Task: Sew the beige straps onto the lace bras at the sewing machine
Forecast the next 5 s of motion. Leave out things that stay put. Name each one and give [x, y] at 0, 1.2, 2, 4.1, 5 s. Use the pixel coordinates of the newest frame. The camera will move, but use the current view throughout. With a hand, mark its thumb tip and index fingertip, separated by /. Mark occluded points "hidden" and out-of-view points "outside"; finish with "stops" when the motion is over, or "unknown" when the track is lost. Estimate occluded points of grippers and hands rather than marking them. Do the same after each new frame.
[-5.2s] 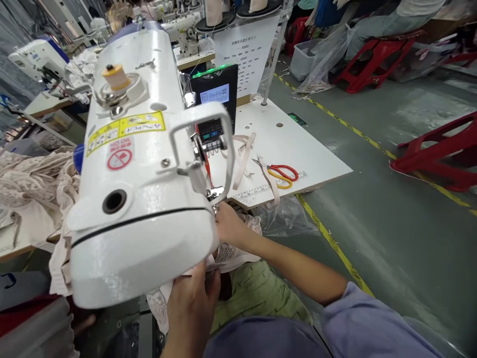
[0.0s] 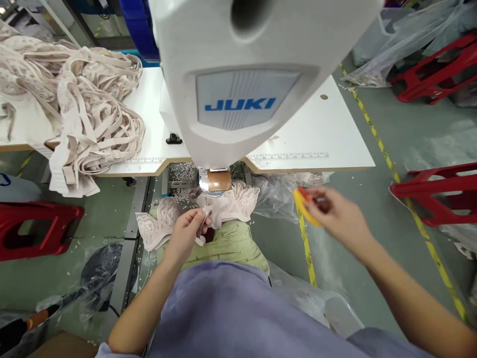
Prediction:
beige lace bra: [171, 221] [167, 223] [162, 223] [191, 219] [179, 207]
red and yellow scissors: [307, 202] [239, 241] [232, 240] [299, 126] [299, 126]
left hand: [205, 210]/[208, 222] [204, 215]/[204, 226] [202, 216]/[204, 229] [234, 271]/[208, 201] [214, 206]/[211, 180]
right hand: [302, 202]/[301, 194] [244, 254]/[238, 232] [234, 243]/[229, 229] [232, 188]/[227, 189] unknown

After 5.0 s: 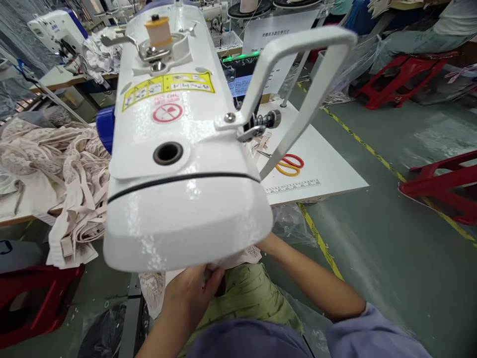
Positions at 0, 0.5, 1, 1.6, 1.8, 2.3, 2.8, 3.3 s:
beige lace bra: [179, 276] [158, 293] [224, 263] [223, 257] [222, 253] [208, 254] [223, 300] [195, 317]
left hand: [216, 269]/[209, 238] [213, 268]/[209, 239] [210, 270]/[205, 241] [211, 268]/[209, 243] [212, 265]/[209, 238] [213, 267]/[195, 235] [258, 327]/[230, 279] [239, 322]/[250, 314]

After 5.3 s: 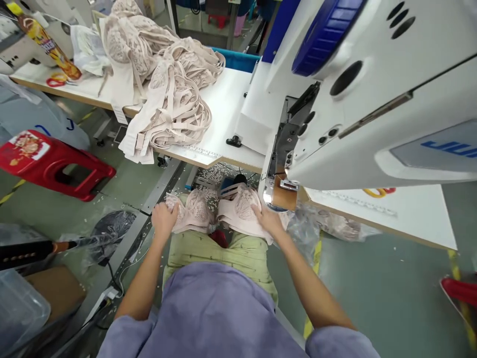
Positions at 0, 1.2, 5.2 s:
beige lace bra: [190, 211] [225, 197] [225, 197]
beige lace bra: hidden [293, 241] [281, 227]
left hand: [180, 205]/[175, 205] [297, 231]/[275, 239] [284, 198]/[285, 194]

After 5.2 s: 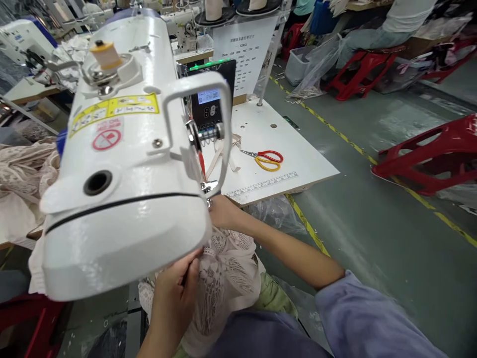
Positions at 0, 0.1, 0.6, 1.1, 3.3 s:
beige lace bra: [220, 278] [222, 274] [221, 272] [222, 270] [215, 266]
left hand: [197, 260]/[203, 245] [193, 262]/[199, 249] [189, 260]/[196, 250] [188, 257]/[190, 246] [179, 257]/[182, 247]

